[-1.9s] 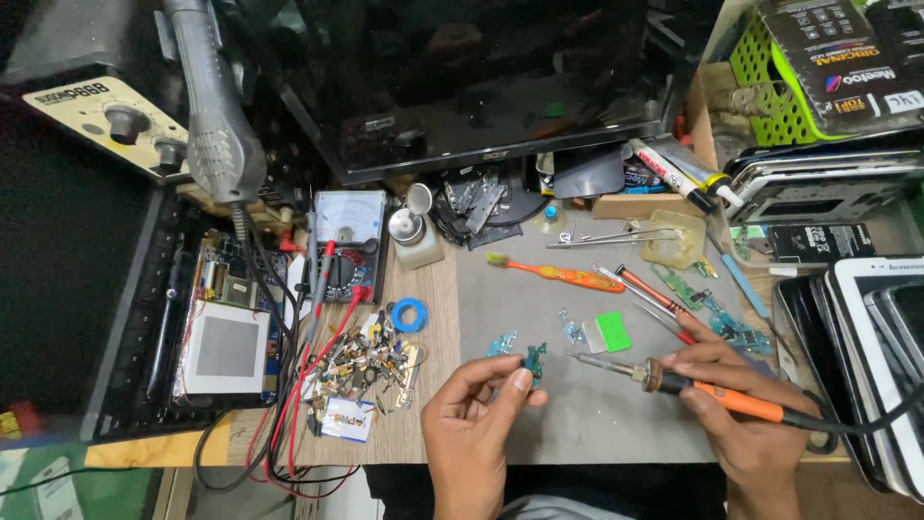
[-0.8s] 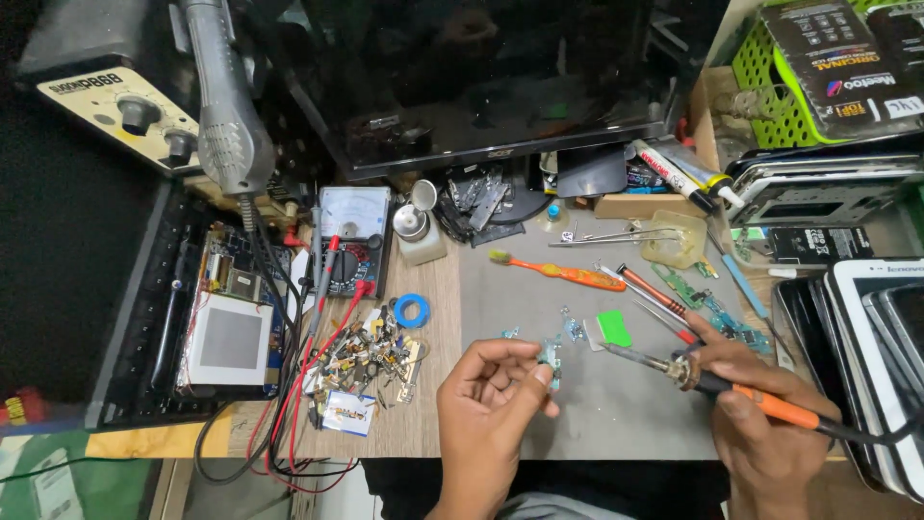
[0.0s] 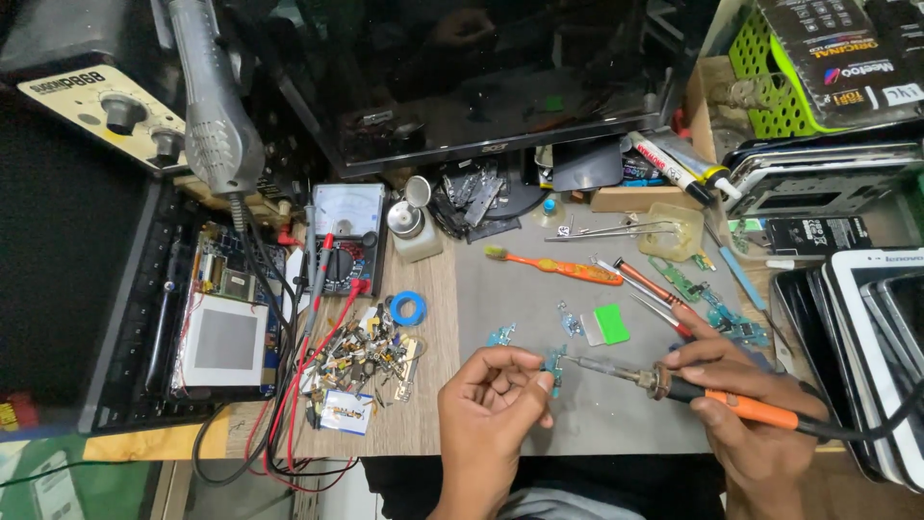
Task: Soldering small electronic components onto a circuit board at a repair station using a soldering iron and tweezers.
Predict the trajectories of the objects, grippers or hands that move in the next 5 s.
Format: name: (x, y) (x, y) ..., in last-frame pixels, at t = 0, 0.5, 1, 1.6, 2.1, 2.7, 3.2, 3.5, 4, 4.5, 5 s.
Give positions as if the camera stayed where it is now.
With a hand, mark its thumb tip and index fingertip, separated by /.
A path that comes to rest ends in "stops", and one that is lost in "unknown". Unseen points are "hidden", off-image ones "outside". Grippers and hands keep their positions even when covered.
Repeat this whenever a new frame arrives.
orange and black soldering iron: (702, 394) (701, 396) (703, 395) (703, 397) (709, 399) (713, 400) (712, 400) (712, 399) (709, 399) (708, 400) (728, 398)
left hand: (546, 375)/(540, 368) (547, 377)/(542, 367) (550, 377)/(547, 368) (547, 380)/(545, 371) (550, 382)/(547, 365) (551, 388)/(525, 361) (549, 387)/(528, 360) (550, 386)/(545, 360) (553, 389)/(540, 353) (559, 396)/(532, 357) (552, 387)/(538, 362)
right hand: (694, 396)/(691, 375) (691, 398)/(691, 375) (696, 398)/(693, 374) (693, 400)/(692, 374) (699, 400)/(697, 377) (702, 403)/(699, 379) (700, 402)/(696, 378) (697, 400)/(696, 377) (696, 403)/(697, 377) (696, 403)/(693, 377) (724, 403)/(716, 379)

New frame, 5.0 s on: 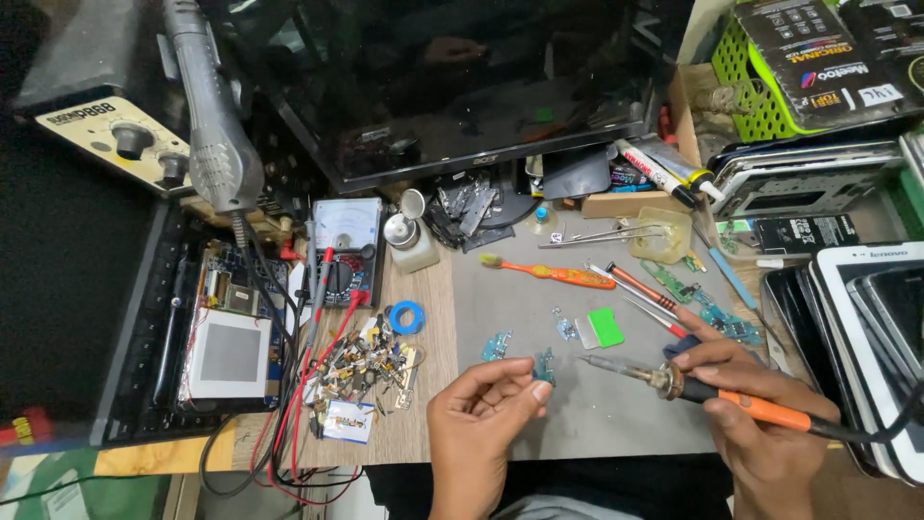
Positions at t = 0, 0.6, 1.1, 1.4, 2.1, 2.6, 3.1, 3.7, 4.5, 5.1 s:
orange and black soldering iron: (715, 394) (699, 394) (701, 394) (697, 394) (687, 389) (676, 395) (675, 395) (676, 395) (679, 399) (688, 397)
right hand: (710, 399)/(703, 376) (690, 399)/(689, 376) (691, 400)/(689, 377) (687, 397)/(684, 375) (675, 391)/(673, 368) (666, 400)/(664, 376) (664, 400)/(662, 376) (665, 401)/(662, 377) (671, 404)/(667, 380) (678, 400)/(673, 376)

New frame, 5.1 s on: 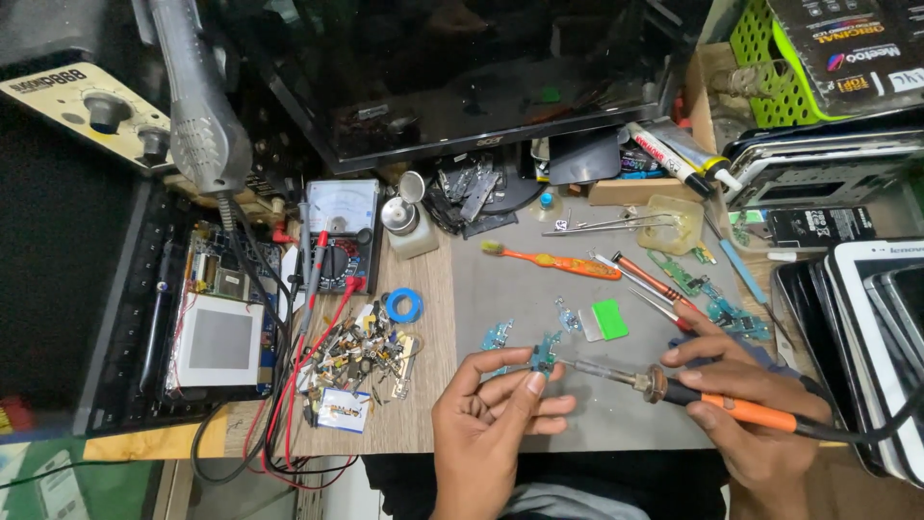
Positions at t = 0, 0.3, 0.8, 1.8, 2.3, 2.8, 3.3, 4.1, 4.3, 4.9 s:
orange and black soldering iron: (699, 397) (695, 393) (698, 389) (695, 389) (767, 330) outside (852, 83) (826, 96) stops
small teal circuit board: (544, 355) (548, 356) (550, 358) (547, 361) (551, 383) stops
curved metal tweezers: (609, 225) (609, 225) (609, 225) (609, 225) (609, 225) (609, 225) (609, 225) (582, 233) (678, 192) (705, 233)
left hand: (538, 377)/(533, 357) (544, 380)/(537, 351) (546, 382)/(535, 342) (545, 385)/(534, 344) (540, 399)/(534, 365) (540, 389)/(538, 389) (537, 386)/(539, 392) (546, 397)/(539, 402) stops
right hand: (688, 400)/(684, 375) (681, 398)/(682, 371) (685, 392)/(684, 368) (685, 393)/(686, 368) (756, 311)/(755, 297) (897, 70)/(892, 86) (819, 63)/(823, 76) (617, 236)/(611, 238) (658, 215)/(651, 196) (698, 246)/(689, 226)

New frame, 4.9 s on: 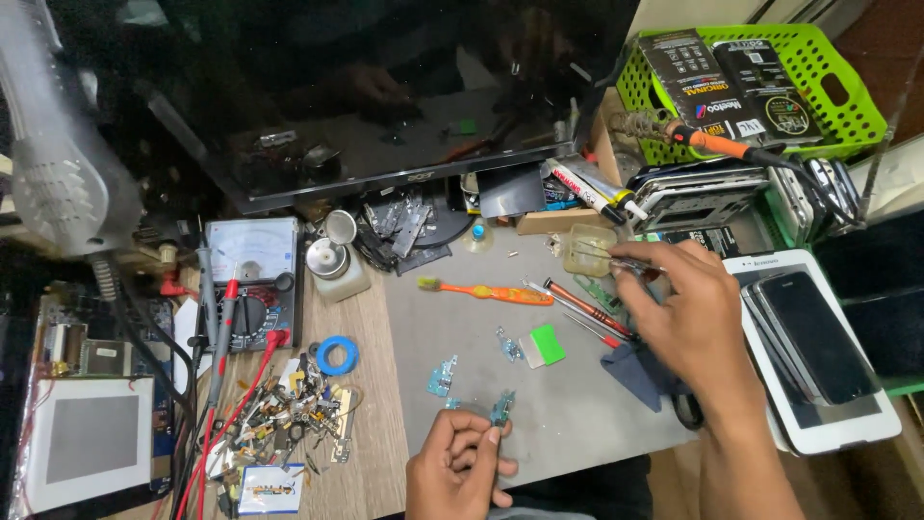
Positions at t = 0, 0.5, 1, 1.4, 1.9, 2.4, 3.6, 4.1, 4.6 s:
curved metal tweezers: (628, 261) (537, 242) (489, 252) (496, 228) (622, 242) (592, 258) (598, 375) (585, 388) (578, 396)
left hand: (497, 429)/(490, 435) (495, 431)/(492, 435) (495, 435)/(491, 437) (496, 436)/(492, 437) (494, 435)/(491, 441) (493, 433)/(488, 438) (484, 430)/(487, 407) stops
right hand: (622, 272)/(613, 255) (552, 259)/(556, 257) (503, 255)/(507, 253) (505, 236)/(532, 244) (619, 256)/(614, 246) (607, 270)/(588, 259) (627, 373)/(616, 364) (604, 380)/(595, 376) (596, 399)/(592, 394)

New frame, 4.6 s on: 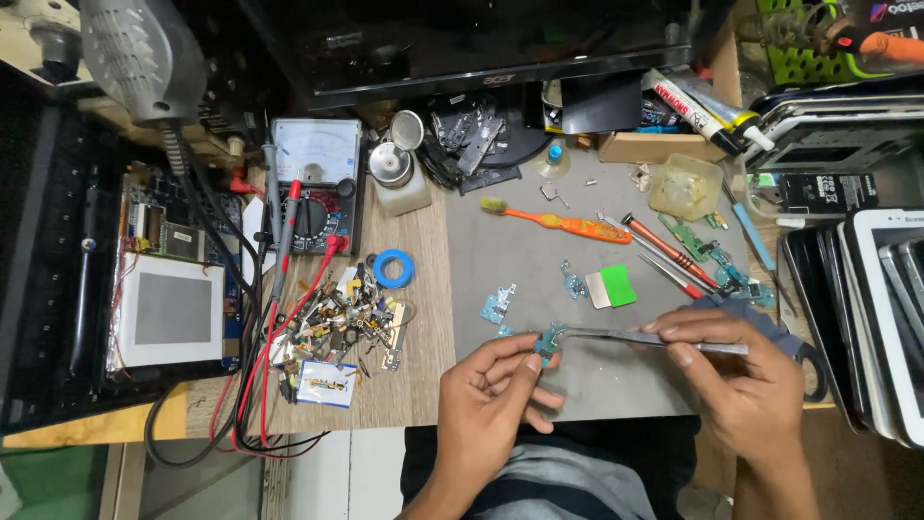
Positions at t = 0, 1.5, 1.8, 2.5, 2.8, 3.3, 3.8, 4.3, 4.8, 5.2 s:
curved metal tweezers: (653, 339) (648, 349) (665, 353) (644, 334) (647, 332) (647, 330) (650, 332) (707, 310) (714, 250) (693, 255)
left hand: (537, 360)/(540, 340) (532, 358)/(541, 341) (531, 357)/(540, 339) (531, 357)/(536, 344) (530, 357)/(536, 344) (532, 358)/(537, 343) (530, 357)/(535, 344) (532, 356)/(533, 335) (535, 353)/(536, 336) (531, 349)/(524, 351)
right hand: (673, 345)/(669, 339) (670, 357)/(665, 351) (687, 359)/(685, 351) (669, 327)/(664, 327) (674, 325)/(670, 324) (673, 324)/(668, 322) (678, 325)/(673, 323) (735, 312)/(731, 306) (714, 275)/(724, 279) (813, 188)/(863, 163)

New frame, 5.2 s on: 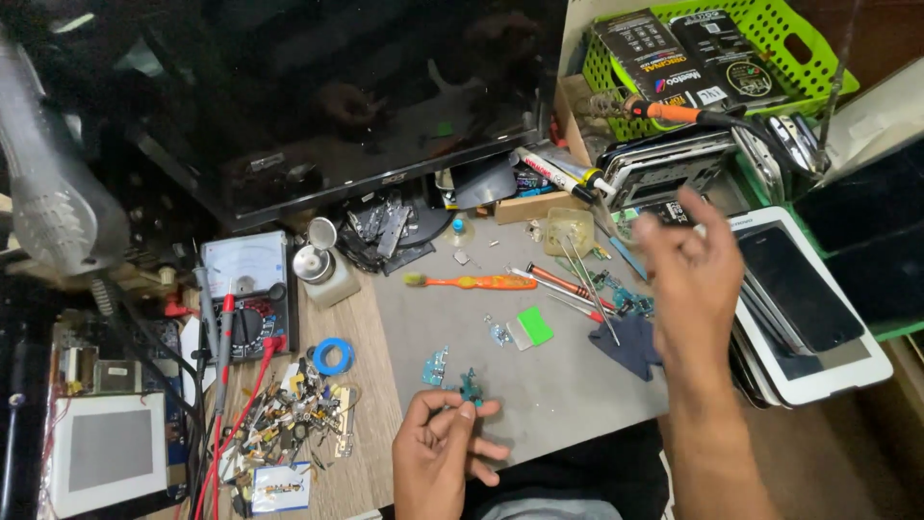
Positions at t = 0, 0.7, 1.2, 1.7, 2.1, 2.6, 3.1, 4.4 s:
orange and black soldering iron: (657, 111) (731, 236) (598, 378) (591, 378) stops
small teal circuit board: (469, 389) (471, 393) (476, 400) (475, 400) (476, 401) (475, 402) (477, 406) (477, 413)
left hand: (469, 404)/(466, 407) (470, 410)/(465, 413) (474, 416)/(472, 411) (474, 417)/(470, 413) (474, 418)/(470, 414) (473, 420)/(472, 414) (473, 425)/(471, 424) (475, 431)/(476, 428)
right hand: (640, 222)/(674, 196) (761, 245)/(744, 243) (615, 380)/(593, 365) (605, 378)/(583, 361) (603, 378)/(582, 362) (605, 376)/(581, 363) (606, 380)/(586, 364) (605, 376)/(588, 373)

